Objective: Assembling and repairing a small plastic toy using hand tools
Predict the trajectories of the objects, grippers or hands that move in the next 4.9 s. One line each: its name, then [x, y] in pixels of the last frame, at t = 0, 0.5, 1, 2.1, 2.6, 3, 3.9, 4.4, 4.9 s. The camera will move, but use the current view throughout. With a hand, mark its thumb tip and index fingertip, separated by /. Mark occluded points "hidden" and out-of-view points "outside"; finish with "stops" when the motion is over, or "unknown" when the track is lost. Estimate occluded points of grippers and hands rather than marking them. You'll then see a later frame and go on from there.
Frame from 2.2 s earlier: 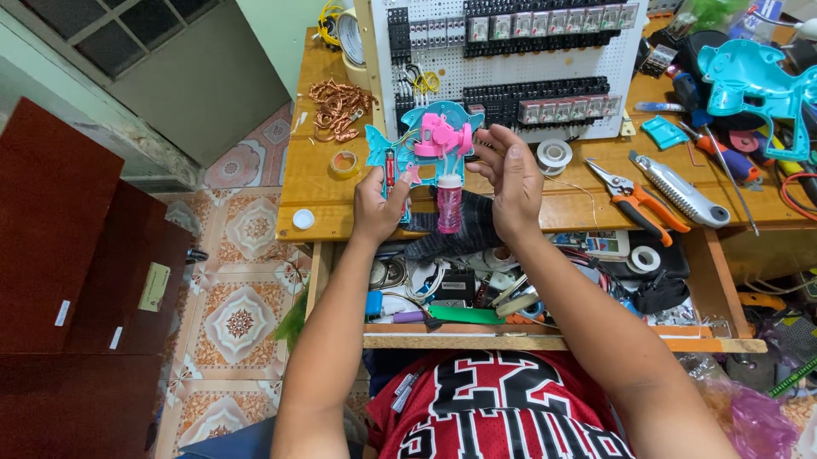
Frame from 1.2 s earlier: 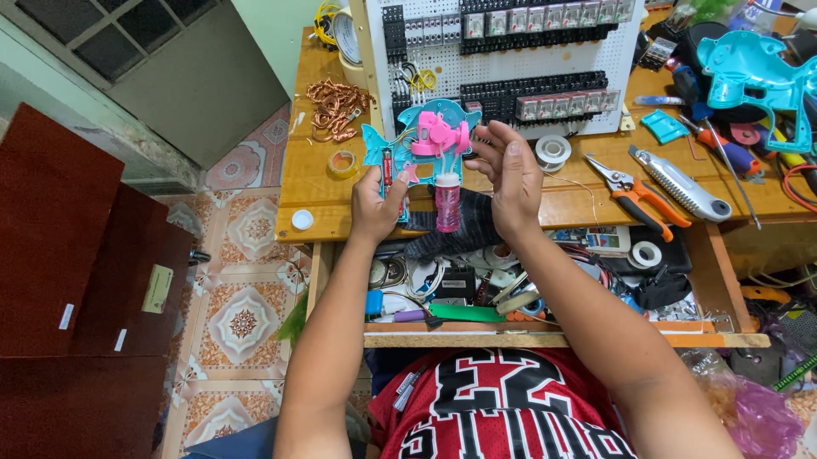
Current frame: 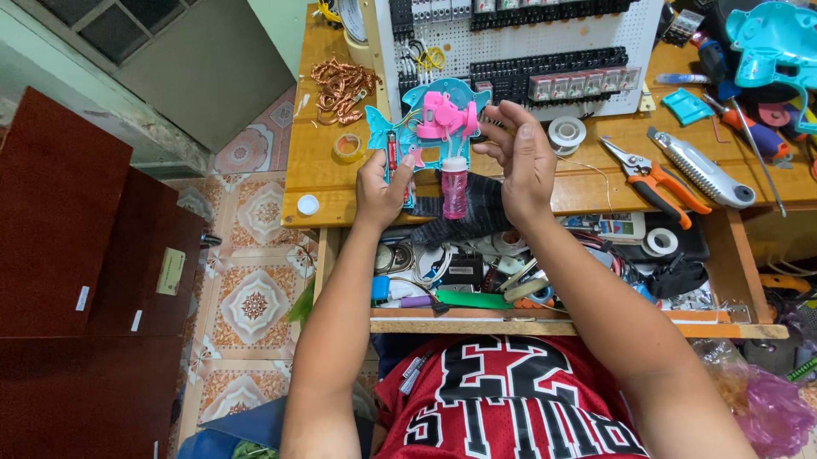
opened teal and pink bubble gun toy with bottle: [431, 136] [412, 137] [397, 140] [403, 142] [403, 142] [418, 148] stops
left hand: [409, 155]/[406, 175] [393, 156]/[400, 175] [381, 160]/[388, 169] [389, 161]/[392, 176] [389, 160]/[394, 176] [401, 165]/[403, 181] stops
right hand: [529, 129]/[506, 104] [511, 146]/[484, 120] [435, 207]/[426, 196] [438, 190]/[431, 187] [439, 193]/[433, 187] [445, 181]/[440, 153] stops

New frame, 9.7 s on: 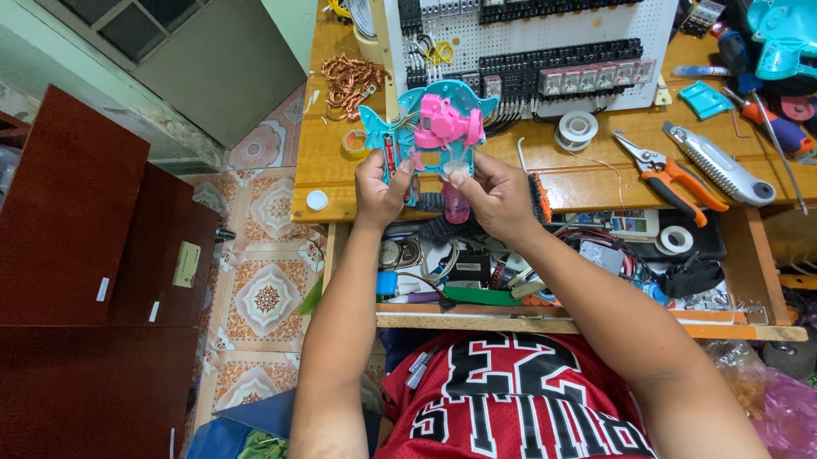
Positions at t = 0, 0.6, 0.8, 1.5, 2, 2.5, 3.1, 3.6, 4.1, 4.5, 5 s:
opened teal and pink bubble gun toy with bottle: [429, 142] [430, 144] [428, 150] [422, 177] [422, 177] [425, 169] [433, 151] [433, 140] [403, 123] stops
left hand: [411, 160]/[411, 182] [415, 161]/[413, 170] [414, 166]/[417, 170] [409, 185]/[415, 181] [408, 184]/[415, 179] [409, 176]/[414, 175] [417, 165]/[416, 173] [425, 162]/[419, 175] [390, 144]/[397, 163] [384, 143]/[392, 161] [386, 143]/[391, 159]
right hand: [451, 172]/[446, 148] [448, 180]/[449, 159] [443, 191]/[452, 175] [431, 223]/[453, 210] [430, 223]/[452, 210] [433, 217]/[456, 205] [446, 183]/[453, 172] [451, 172]/[449, 156] [479, 152]/[460, 133] stops

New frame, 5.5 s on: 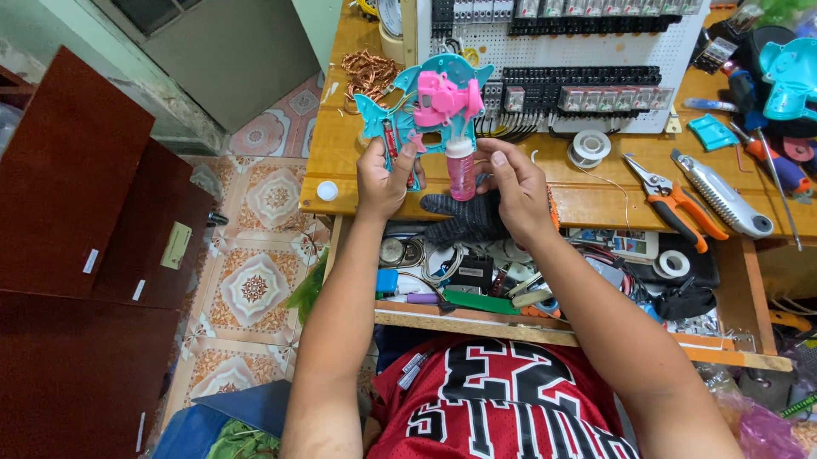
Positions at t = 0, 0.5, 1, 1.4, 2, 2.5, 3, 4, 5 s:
opened teal and pink bubble gun toy with bottle: [428, 122] [430, 125] [431, 125] [431, 125] [431, 125] [432, 125] [432, 126] [432, 126] [472, 144]
left hand: [413, 141]/[415, 159] [416, 143]/[418, 162] [415, 143]/[417, 161] [415, 144]/[416, 161] [416, 142]/[417, 162] [417, 143]/[419, 164] [418, 143]/[419, 165] [418, 144]/[419, 166] [453, 162]/[445, 185]
right hand: [498, 155]/[479, 142] [498, 155]/[479, 142] [497, 156]/[478, 143] [497, 157]/[478, 143] [497, 158]/[477, 145] [495, 159]/[476, 146] [496, 159]/[477, 146] [494, 158]/[475, 146] [493, 158]/[499, 146]

